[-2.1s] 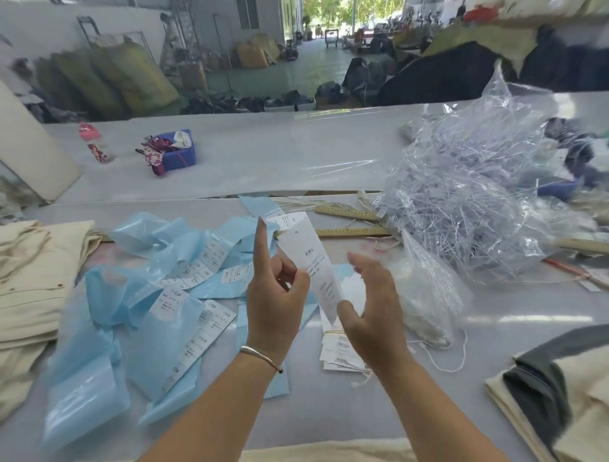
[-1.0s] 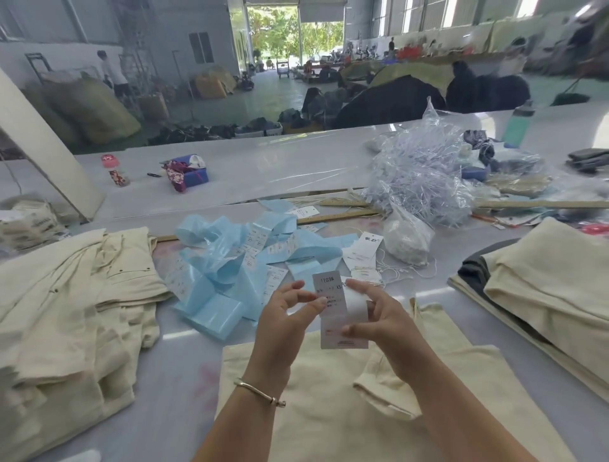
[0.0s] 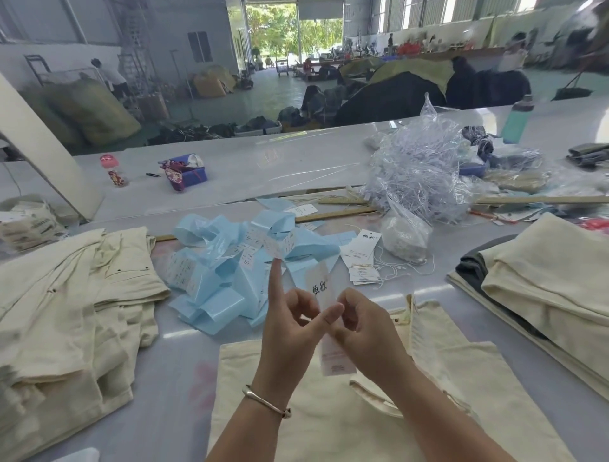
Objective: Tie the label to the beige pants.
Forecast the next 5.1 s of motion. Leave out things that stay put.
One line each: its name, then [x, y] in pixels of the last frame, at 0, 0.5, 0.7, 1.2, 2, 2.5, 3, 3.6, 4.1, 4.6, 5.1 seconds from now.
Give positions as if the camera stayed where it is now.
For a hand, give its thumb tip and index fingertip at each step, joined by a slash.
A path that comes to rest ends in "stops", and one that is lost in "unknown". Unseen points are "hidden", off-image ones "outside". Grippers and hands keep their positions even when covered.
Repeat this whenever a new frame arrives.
white paper hang tag: [329, 319] [323, 331] [321, 327] [331, 316] [327, 296] [326, 292] [331, 293] [336, 304] [364, 297] [345, 278] [351, 280]
small printed sticker: hidden hidden hidden hidden [324, 292] [323, 295] [331, 294] [337, 308] [365, 299] [350, 281] [354, 283]
left hand: [343, 304]/[278, 250] [339, 299]/[285, 251] [337, 301]/[283, 247] [310, 292]/[272, 254] [334, 303]/[319, 300] [337, 307]/[317, 299] [325, 304]/[270, 251] [333, 322]/[305, 271] [361, 277]/[355, 296] [348, 278]/[343, 276] [343, 273]/[349, 272]
right hand: [327, 320]/[340, 322] [315, 329]/[332, 324] [313, 329]/[329, 321] [336, 310]/[356, 305] [328, 326]/[333, 269] [333, 326]/[333, 271] [326, 327]/[339, 270] [341, 282]/[347, 261] [363, 293]/[362, 280] [413, 276]/[412, 272] [400, 272]/[400, 274]

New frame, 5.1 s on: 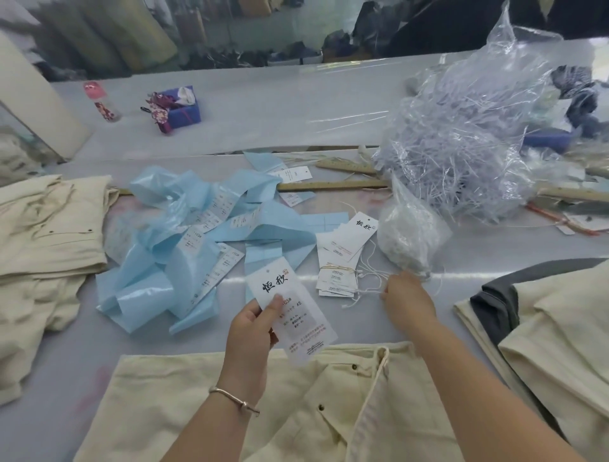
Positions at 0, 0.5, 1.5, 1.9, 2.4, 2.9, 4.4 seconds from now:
white paper hang tag: [290, 311] [289, 347] [270, 352] [200, 400] outside outside outside
small printed sticker: [293, 315] [289, 353] [270, 360] [198, 409] outside outside hidden
white tag string: [383, 284] [383, 300] hidden hidden hidden outside outside
left hand: [281, 297]/[289, 298] [297, 326]/[302, 348] [254, 344]/[292, 345] [193, 365]/[226, 379] [128, 453]/[167, 437] outside outside
right hand: [388, 290]/[388, 290] [385, 306]/[389, 307] [280, 354]/[279, 370] [222, 383]/[208, 401] [148, 429]/[153, 411] outside outside

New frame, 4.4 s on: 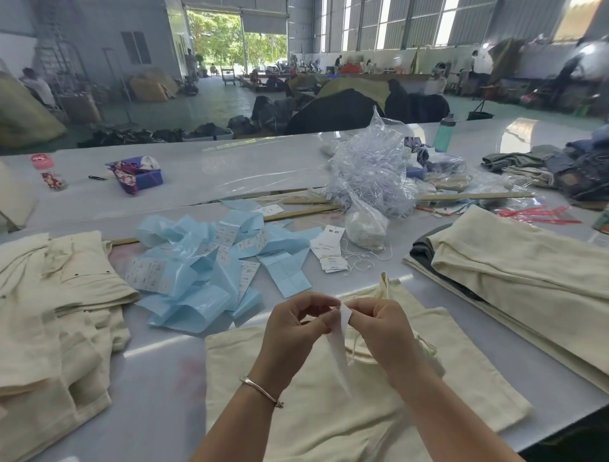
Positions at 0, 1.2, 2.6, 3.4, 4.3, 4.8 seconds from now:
white paper hang tag: [340, 348] [483, 342] [473, 371] [473, 377] [466, 328] [463, 327]
white tag string: [342, 307] [429, 296] [422, 338] [438, 340] [452, 316] [447, 316]
beige pants: [347, 391] [347, 391] [358, 395] [385, 382] [416, 371] [416, 371]
left hand: [338, 314]/[339, 305] [420, 303]/[422, 297] [412, 342]/[415, 346] [430, 333]/[429, 333] [448, 318]/[455, 319] [445, 318]/[450, 323]
right hand: [335, 310]/[331, 321] [433, 296]/[438, 301] [430, 334]/[427, 328] [444, 358]/[456, 359] [463, 317]/[451, 315] [455, 319]/[445, 318]

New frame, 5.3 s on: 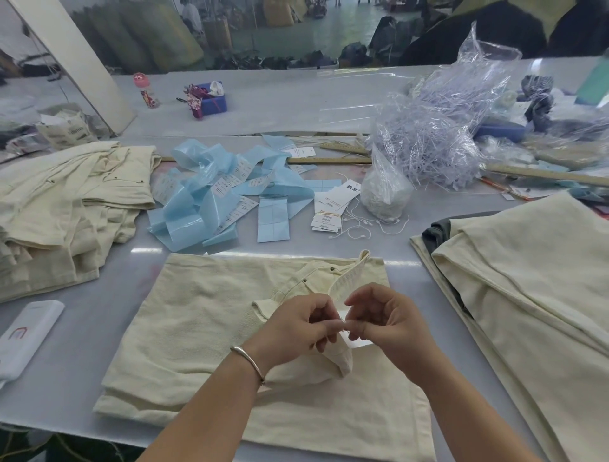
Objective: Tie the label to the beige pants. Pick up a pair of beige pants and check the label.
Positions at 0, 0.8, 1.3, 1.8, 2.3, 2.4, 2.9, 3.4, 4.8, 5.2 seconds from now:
beige pants: [271, 352] [237, 351] [255, 346] [256, 348] [260, 365] [270, 371] outside outside hidden hidden
beige pants: [57, 195] [57, 195] [57, 195] [57, 195] [57, 195] [57, 195] [57, 195] [57, 195] [57, 195] [39, 202]
left hand: [343, 323]/[336, 326] [247, 270]/[243, 286] [158, 331]/[139, 304] [160, 327]/[166, 305] [167, 319]/[171, 308] [180, 307]/[181, 301] [466, 192]/[443, 194] outside [41, 223]/[29, 227] [11, 196]/outside
right hand: [346, 325]/[349, 307] [284, 274]/[291, 283] [284, 285]/[286, 271] [259, 311]/[282, 256] [268, 310]/[295, 299] [287, 312]/[311, 312] outside outside [119, 178]/[131, 177] [18, 174]/[46, 173]

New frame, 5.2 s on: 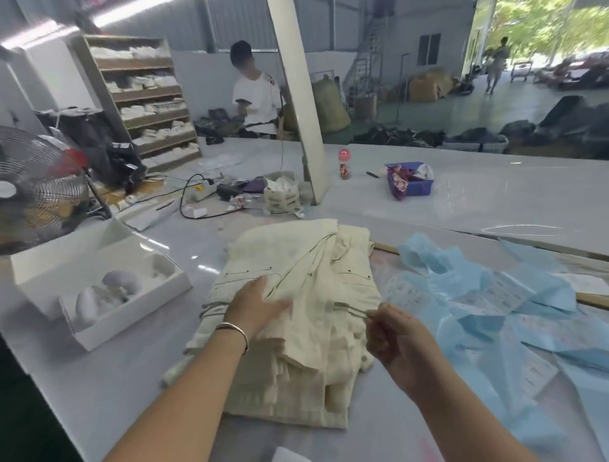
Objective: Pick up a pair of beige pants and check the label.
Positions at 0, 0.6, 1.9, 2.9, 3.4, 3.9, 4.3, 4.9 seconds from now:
beige pants: [281, 286] [258, 269] [263, 290] [345, 301] outside hidden hidden hidden
left hand: [291, 297]/[267, 276] [245, 212]/[247, 216] [176, 250]/[201, 247] [259, 196]/[271, 197] unknown
right hand: [367, 317]/[394, 321] [334, 300]/[346, 307] [334, 244]/[300, 255] [482, 178]/[417, 180] unknown

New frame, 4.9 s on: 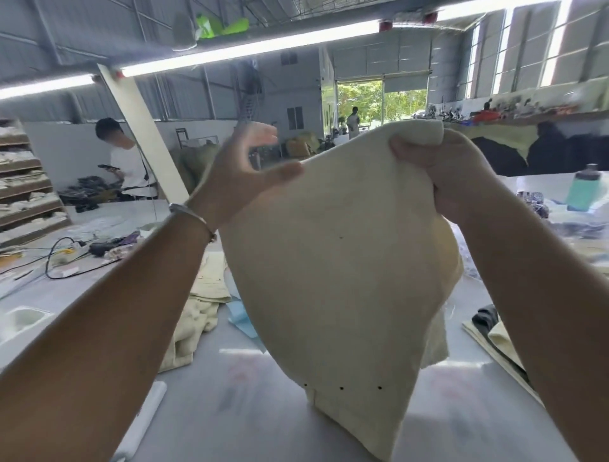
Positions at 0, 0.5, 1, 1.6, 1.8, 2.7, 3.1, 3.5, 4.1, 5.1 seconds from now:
beige pants: [347, 271] [403, 299] [395, 327] [350, 414] [346, 411] [326, 407] [328, 407] [332, 409] [335, 407] [338, 340]
left hand: [305, 168]/[280, 139] [424, 169]/[421, 183] [283, 250]/[294, 257] [245, 393]/[226, 401] [266, 399]/[269, 392] [396, 406]/[401, 407] [410, 395]/[411, 397] [415, 391]/[417, 390] [417, 386]/[418, 390] [289, 286]/[280, 280]
right hand: [390, 140]/[390, 135] [478, 197]/[491, 187] [421, 333]/[413, 327] [452, 414]/[485, 419] [450, 402]/[451, 396] [408, 402]/[420, 405] [439, 406]/[443, 404] [455, 425]/[435, 404] [457, 393]/[444, 387] [309, 319]/[301, 314]

